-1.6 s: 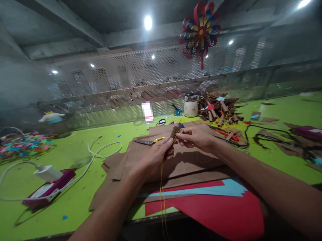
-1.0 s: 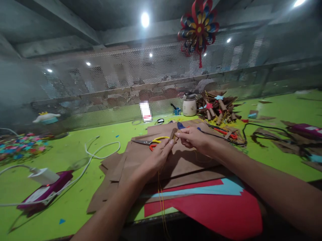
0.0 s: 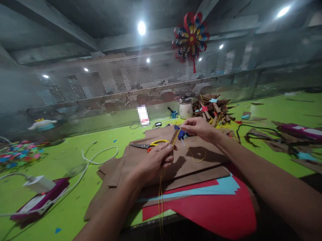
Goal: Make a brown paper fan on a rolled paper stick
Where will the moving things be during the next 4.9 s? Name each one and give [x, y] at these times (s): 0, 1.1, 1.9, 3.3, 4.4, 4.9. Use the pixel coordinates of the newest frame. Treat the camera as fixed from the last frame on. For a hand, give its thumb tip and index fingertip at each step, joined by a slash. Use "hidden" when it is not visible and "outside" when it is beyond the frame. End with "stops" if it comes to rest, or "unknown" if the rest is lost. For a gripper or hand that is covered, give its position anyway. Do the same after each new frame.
folded brown paper fan with yellow string: [174, 138] [156, 133] [152, 134] [157, 137] [160, 137] [160, 137]
left hand: [175, 146]/[177, 152] [161, 137]/[162, 141] [157, 138]/[158, 141] [161, 140]/[162, 143] [164, 141]/[165, 143] [166, 141]/[166, 144]
right hand: [182, 127]/[183, 130] [165, 169]/[164, 172] [186, 129]/[186, 132] [179, 132]/[175, 137] [180, 129]/[179, 135] [181, 128]/[180, 133]

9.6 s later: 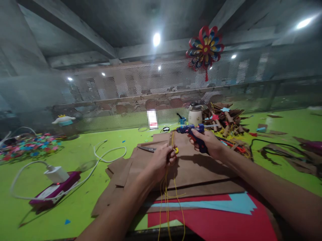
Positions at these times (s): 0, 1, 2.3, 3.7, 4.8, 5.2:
blue hot glue gun: [192, 131] [189, 135] [189, 135] [203, 125] [185, 137] [186, 133]
left hand: [176, 146]/[176, 149] [172, 145]/[170, 149] [173, 148]/[170, 149] [176, 150]/[177, 149] [172, 152]/[173, 150] [176, 153]/[178, 152]
right hand: [193, 131]/[190, 137] [189, 138]/[191, 145] [190, 137]/[190, 144] [197, 128]/[198, 135] [190, 136]/[184, 133] [175, 147]/[174, 145]

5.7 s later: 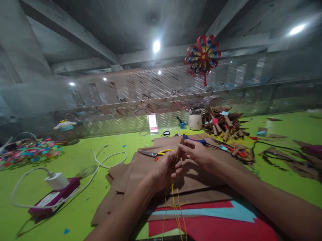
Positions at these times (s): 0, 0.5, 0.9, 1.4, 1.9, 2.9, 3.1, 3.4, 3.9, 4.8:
folded brown paper fan with yellow string: [178, 150] [180, 150] [181, 150] [181, 150] [184, 152] [185, 151] [184, 151] [182, 154] [179, 141] [176, 135]
left hand: [182, 155]/[186, 158] [181, 154]/[185, 160] [181, 154]/[185, 160] [180, 154]/[184, 162] [183, 157]/[185, 164] [183, 157]/[186, 165] [184, 160]/[186, 163] [181, 165]/[183, 163] unknown
right hand: [180, 147]/[179, 148] [181, 143]/[183, 151] [183, 142]/[186, 149] [184, 140]/[186, 150] [184, 141]/[188, 152] [186, 140]/[185, 140] [189, 137]/[187, 138] [189, 154]/[184, 146] [192, 141]/[192, 137] [189, 141]/[192, 139]

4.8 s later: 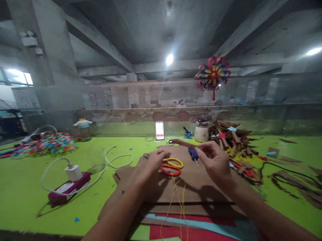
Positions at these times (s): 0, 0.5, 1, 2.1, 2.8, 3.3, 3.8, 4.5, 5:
folded brown paper fan with yellow string: [184, 144] [183, 143] [177, 151] [185, 153] [185, 144] [189, 152] [187, 155] [185, 163] [186, 165]
left hand: [170, 153]/[171, 154] [168, 142]/[171, 140] [172, 144]/[177, 150] [148, 158]/[146, 167] [185, 141]/[192, 144] [191, 150]/[195, 151] [191, 156]/[193, 148] [187, 162]/[191, 162] [187, 163]/[192, 167]
right hand: [196, 151]/[199, 149] [195, 151]/[198, 149] [184, 158]/[187, 158] [203, 158]/[205, 156] [199, 157]/[200, 155] [192, 174]/[194, 170] [191, 174]/[194, 172] [204, 165]/[204, 167] [190, 153]/[188, 145]

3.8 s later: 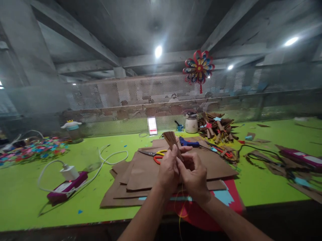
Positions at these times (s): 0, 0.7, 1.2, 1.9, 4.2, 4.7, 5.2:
folded brown paper fan with yellow string: [174, 146] [173, 152] [174, 155] [167, 160] [166, 162] stops
blue hot glue gun: [186, 143] [186, 143] [186, 143] [186, 144] [187, 152] [187, 149] [187, 149]
left hand: [176, 146]/[179, 139] [174, 151]/[178, 151] [175, 153]/[179, 156] [168, 155]/[172, 158] stops
right hand: [178, 161]/[180, 159] [188, 152]/[187, 154] [178, 144]/[175, 137] [193, 147]/[188, 143] [187, 156]/[189, 159] [187, 153]/[190, 158] [186, 152]/[190, 159]

